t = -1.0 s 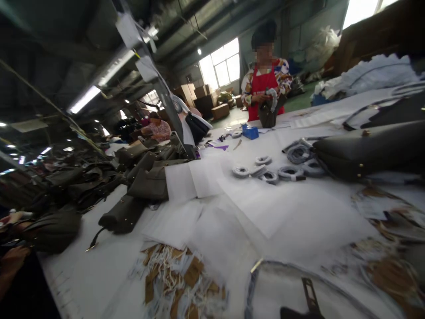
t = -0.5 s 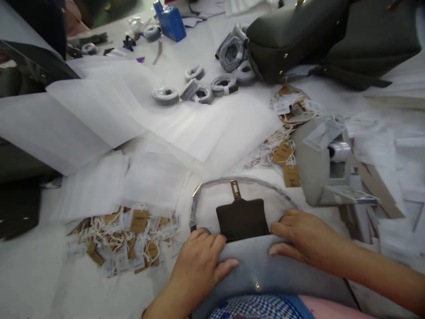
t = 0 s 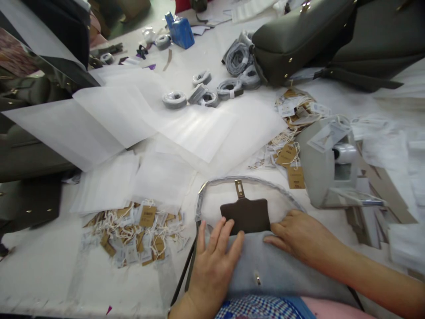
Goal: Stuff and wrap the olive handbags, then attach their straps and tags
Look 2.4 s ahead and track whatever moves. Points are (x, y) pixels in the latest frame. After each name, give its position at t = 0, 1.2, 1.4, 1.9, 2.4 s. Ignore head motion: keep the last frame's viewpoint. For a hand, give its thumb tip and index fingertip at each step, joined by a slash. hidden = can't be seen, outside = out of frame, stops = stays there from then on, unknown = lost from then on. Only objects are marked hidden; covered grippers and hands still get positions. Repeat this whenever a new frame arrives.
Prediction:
olive handbag with white foam wrap: (256, 257) (258, 286) (256, 293) stops
left hand: (239, 251)/(241, 239) outside/(259, 281) outside/(260, 285) outside outside
right hand: (266, 237)/(278, 237) (254, 235)/(241, 207) (281, 292)/(252, 282) (274, 288)/(247, 287) (267, 312)/(254, 301)

